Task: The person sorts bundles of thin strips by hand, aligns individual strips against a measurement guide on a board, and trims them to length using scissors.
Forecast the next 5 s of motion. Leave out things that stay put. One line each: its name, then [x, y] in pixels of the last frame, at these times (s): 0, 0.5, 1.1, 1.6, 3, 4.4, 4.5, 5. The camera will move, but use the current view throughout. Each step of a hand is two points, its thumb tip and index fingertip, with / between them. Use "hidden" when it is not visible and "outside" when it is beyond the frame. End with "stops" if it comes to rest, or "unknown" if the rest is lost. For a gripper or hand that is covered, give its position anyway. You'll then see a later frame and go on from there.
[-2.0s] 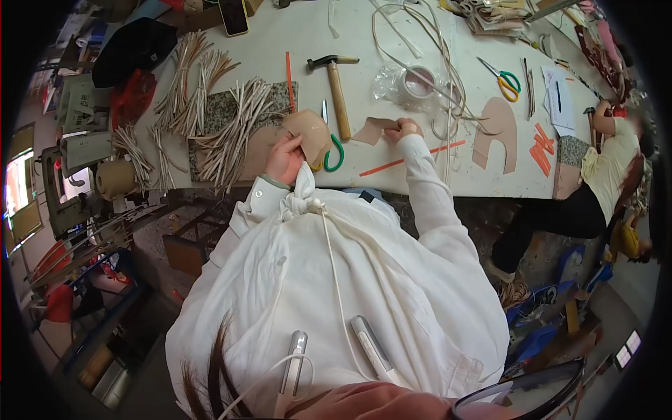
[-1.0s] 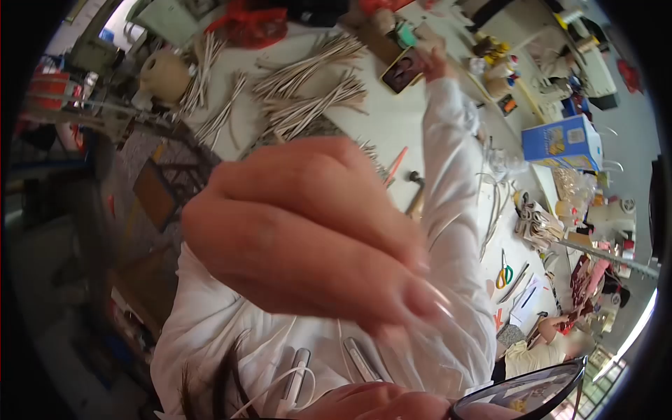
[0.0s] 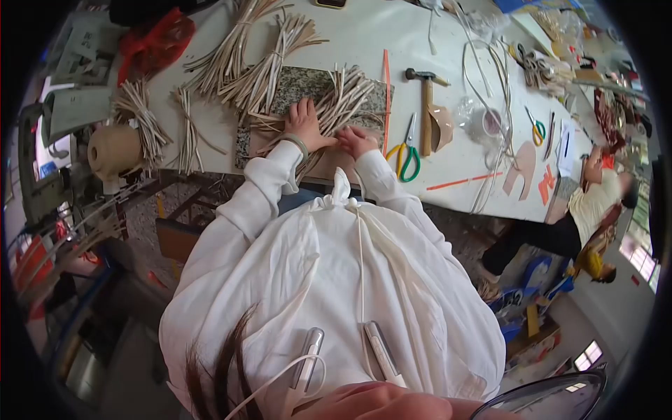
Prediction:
loose bundle of thin beige strips: [328, 113] [313, 111] [325, 84] [334, 81] [337, 88] stops
left hand: [327, 120]/[311, 100] [319, 121]/[309, 120] [333, 92]/[340, 91] [341, 92]/[347, 90] [335, 96]/[339, 89] [334, 102]/[338, 96] [333, 101]/[337, 95] [335, 105]/[340, 99]
right hand: [346, 131]/[342, 129] [332, 116]/[329, 112] [353, 77]/[350, 78] [355, 67]/[353, 73] [361, 75]/[357, 74] [347, 91]/[347, 88] stops

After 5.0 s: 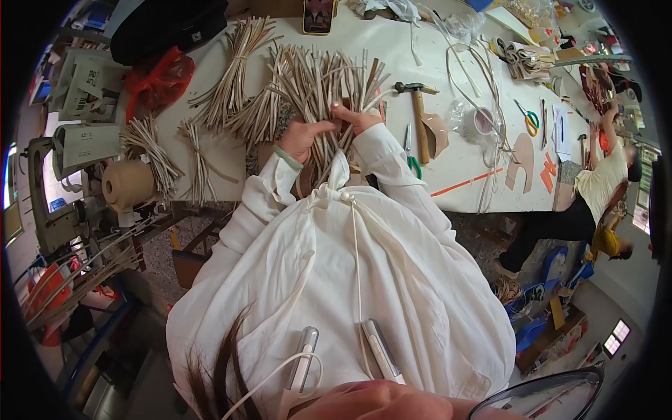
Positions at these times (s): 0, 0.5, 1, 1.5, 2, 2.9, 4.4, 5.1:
right hand: [338, 108]/[338, 110] [343, 111]/[337, 111] [354, 114]/[349, 119] [342, 120]/[341, 119] [345, 111]/[338, 113] [339, 121]/[340, 121] [342, 113]/[342, 111] [351, 113]/[349, 111]

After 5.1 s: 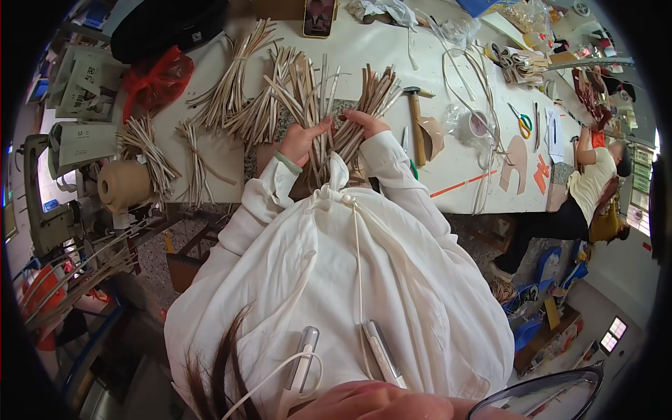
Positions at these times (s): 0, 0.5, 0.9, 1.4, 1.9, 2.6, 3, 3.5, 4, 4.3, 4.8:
loose bundle of thin beige strips: [338, 118] [339, 113] [338, 114] [346, 115] [350, 117] [348, 117] [348, 116] [355, 120] [356, 113] [362, 117] [357, 116]
left hand: [328, 128]/[331, 123] [333, 131]/[335, 123] [321, 117]/[327, 114] [330, 120]/[333, 117] [328, 121]/[333, 118] [327, 115]/[330, 118] [334, 123]/[328, 130] [319, 112]/[327, 120] [331, 123]/[338, 127] [325, 115]/[332, 117] [333, 112]/[331, 124]
right hand: [351, 115]/[349, 113] [341, 116]/[342, 115] [340, 126]/[342, 121] [353, 117]/[349, 113] [355, 117]/[356, 114] [350, 116]/[349, 113] [349, 114]/[347, 111] [353, 115]/[355, 110] [353, 105]/[354, 104] stops

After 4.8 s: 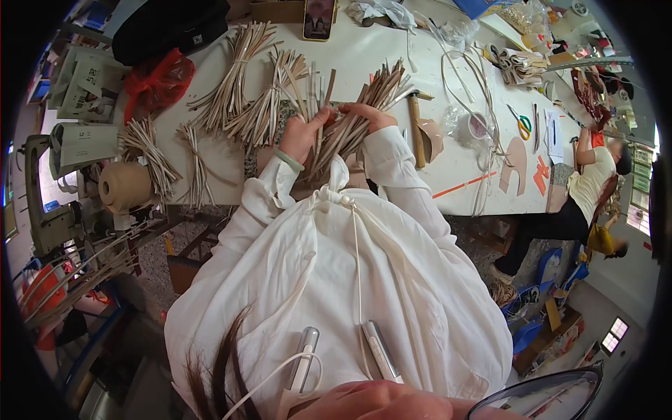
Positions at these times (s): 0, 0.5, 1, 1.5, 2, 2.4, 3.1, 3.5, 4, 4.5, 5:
loose bundle of thin beige strips: [357, 119] [360, 119] [363, 120] [362, 121] [364, 118] [365, 110] [364, 76] [365, 74] [365, 64] stops
single curved beige strip: hidden hidden hidden hidden hidden [328, 88] [278, 97] [327, 150] [349, 162] [344, 163] [341, 142]
orange measuring strip: [372, 82] [372, 82] [372, 82] [372, 82] [372, 82] [372, 82] [372, 82] [372, 82] [372, 82] [406, 119] [345, 163]
left hand: [334, 114]/[332, 126] [337, 118]/[333, 129] [333, 112]/[338, 121] [338, 127]/[342, 137] [335, 119]/[344, 125] [343, 116]/[344, 122] [310, 108]/[311, 105] [325, 158]/[330, 149] [346, 169]/[353, 158] [333, 171]/[337, 163] [305, 145]/[305, 133]
right hand: [355, 111]/[352, 107] [353, 114]/[350, 104] [363, 115]/[359, 106] [358, 115]/[354, 104] [362, 114]/[358, 106] [352, 111]/[348, 102] [378, 47]/[376, 51] [388, 42]/[396, 50] [385, 124]/[389, 129] [392, 136]/[393, 142] [369, 171]/[366, 168]

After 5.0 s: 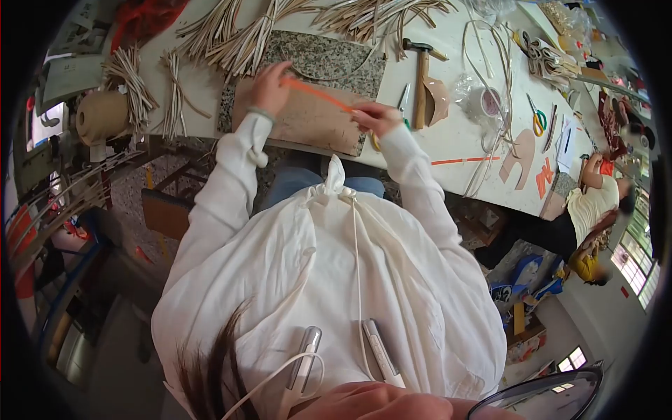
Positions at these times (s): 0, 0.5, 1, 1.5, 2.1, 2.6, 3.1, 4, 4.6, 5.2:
orange measuring strip: [320, 96] [307, 104] stops
long beige strips: [506, 82] [505, 102] [503, 122] [515, 107] [573, 195] [551, 194] [409, 199] [275, 160] [296, 157] [321, 171]
large scissors with yellow and green handles: [399, 113] [399, 113] [399, 113] [399, 113] [399, 113] [399, 113] [399, 113] [396, 120] [369, 160] [370, 161]
left hand: [289, 78]/[291, 65] [302, 127]/[291, 111] [414, 150]/[420, 138] outside [581, 253]/[597, 232] [576, 268]/[582, 266] outside [279, 171]/[288, 161] [283, 170]/[294, 157] [311, 187]/[324, 175]
right hand: [355, 116]/[352, 112] [392, 129]/[397, 123] [512, 140]/[514, 139] [518, 133]/[518, 132] [586, 247]/[594, 249] [533, 257]/[566, 244] [573, 150]/[582, 145] [392, 114]/[410, 113] [333, 181]/[359, 149] [336, 178]/[363, 148]

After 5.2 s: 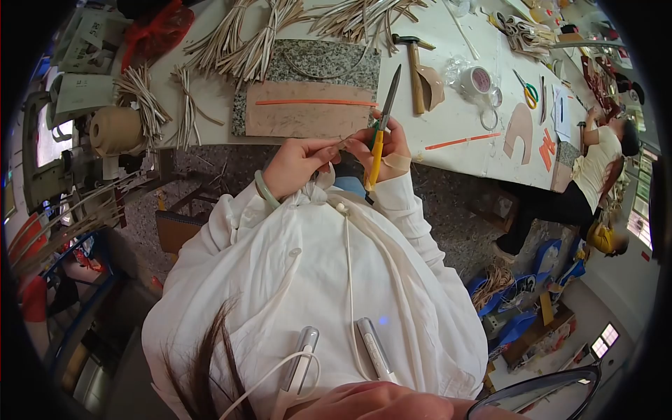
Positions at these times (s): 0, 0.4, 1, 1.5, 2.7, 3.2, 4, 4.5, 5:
long beige strips: [338, 144] [322, 129] [315, 123] [298, 114] [298, 108] [298, 99] [286, 91] [266, 111] [276, 104]
large scissors with yellow and green handles: [381, 131] [361, 113] [394, 104] [390, 103] [389, 101] [412, 77] [297, 111] [305, 100] [310, 82]
left hand: [331, 154]/[342, 145] [315, 138]/[326, 131] [288, 128]/[294, 133] [257, 117]/[258, 122] [250, 112]/[250, 112] [262, 104]/[262, 106] [279, 95]/[277, 87] [278, 97]/[274, 88] [282, 108]/[280, 88]
right hand: [354, 143]/[374, 115] [334, 132]/[353, 105] [376, 113]/[395, 105] [381, 113]/[400, 109] [381, 115]/[401, 113] [412, 93]/[430, 94] [288, 113]/[292, 127] [292, 107]/[296, 111] [290, 106]/[300, 82]

